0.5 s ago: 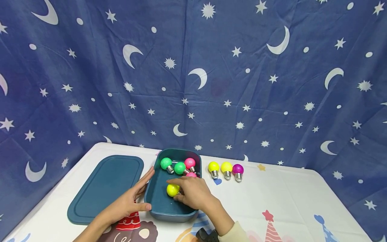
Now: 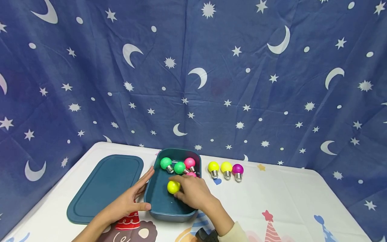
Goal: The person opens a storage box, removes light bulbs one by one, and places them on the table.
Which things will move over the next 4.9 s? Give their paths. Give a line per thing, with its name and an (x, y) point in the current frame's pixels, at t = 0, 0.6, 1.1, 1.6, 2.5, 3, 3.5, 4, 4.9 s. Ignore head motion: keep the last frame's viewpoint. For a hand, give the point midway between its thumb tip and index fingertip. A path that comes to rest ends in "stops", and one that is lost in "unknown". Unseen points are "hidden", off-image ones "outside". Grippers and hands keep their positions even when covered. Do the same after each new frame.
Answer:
yellow light bulb: (174, 187) (177, 178) (198, 161) (221, 154) (251, 158) (250, 169) (249, 171) stops
right hand: (171, 186) (174, 177) (197, 162) (220, 154) (250, 158) (250, 167) (249, 169) (251, 167) (244, 156)

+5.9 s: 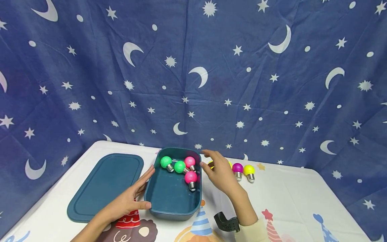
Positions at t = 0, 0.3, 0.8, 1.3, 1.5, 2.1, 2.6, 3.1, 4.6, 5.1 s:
pink light bulb: (191, 179) (191, 179) (188, 178) (187, 179) (186, 179) (180, 185) (174, 187) (175, 189) (218, 174) (215, 181)
right hand: (200, 158) (190, 165) (185, 170) (183, 173) (184, 175) (181, 179) (173, 186) (173, 188) (217, 174) (214, 180)

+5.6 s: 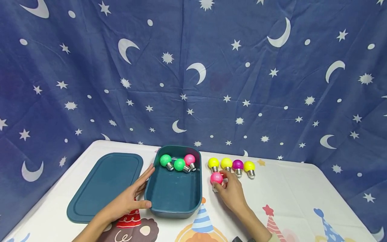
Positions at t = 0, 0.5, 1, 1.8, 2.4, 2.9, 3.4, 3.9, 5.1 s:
textured green light bulb: (166, 161) (166, 161) (166, 161) (166, 161) (166, 161) (166, 161) (166, 161) (166, 161) (163, 171)
right hand: (217, 177) (217, 177) (218, 176) (212, 166) (184, 161) (171, 162) (162, 163) (162, 163) (163, 172)

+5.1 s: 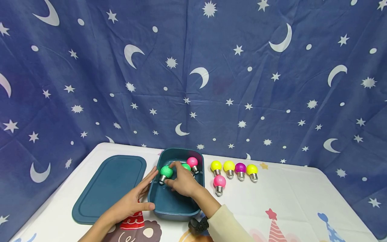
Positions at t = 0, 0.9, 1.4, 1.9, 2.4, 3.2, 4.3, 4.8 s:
textured green light bulb: (166, 173) (163, 187) (168, 177) (196, 170) (224, 171) (236, 179) (231, 181) (232, 181)
right hand: (166, 174) (159, 184) (164, 174) (193, 168) (221, 168) (233, 176) (233, 177) (235, 174)

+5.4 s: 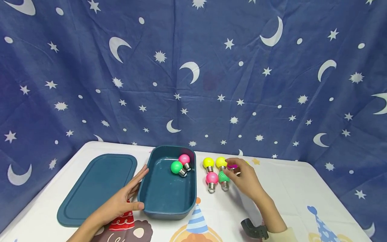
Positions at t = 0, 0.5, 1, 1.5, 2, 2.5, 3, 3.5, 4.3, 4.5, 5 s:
smooth green light bulb: (177, 168) (177, 168) (177, 168) (176, 167) (171, 174) (168, 179) (170, 175) (184, 172) (224, 168) (232, 168) (239, 175)
right hand: (224, 167) (200, 163) (179, 165) (174, 166) (171, 171) (166, 179) (167, 176) (181, 173) (221, 168) (229, 168) (236, 174)

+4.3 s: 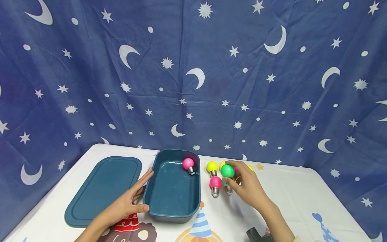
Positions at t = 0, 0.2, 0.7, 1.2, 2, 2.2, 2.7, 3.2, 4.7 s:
smooth green light bulb: (228, 171) (236, 172) (243, 179) (240, 184) stops
pink light bulb: (189, 165) (189, 165) (189, 165) (189, 165) (189, 165) (189, 165) (189, 165) (189, 165) (181, 170)
right hand: (225, 172) (232, 172) (240, 178) (236, 183) (241, 179) (242, 176) (227, 170) (199, 165) (179, 164)

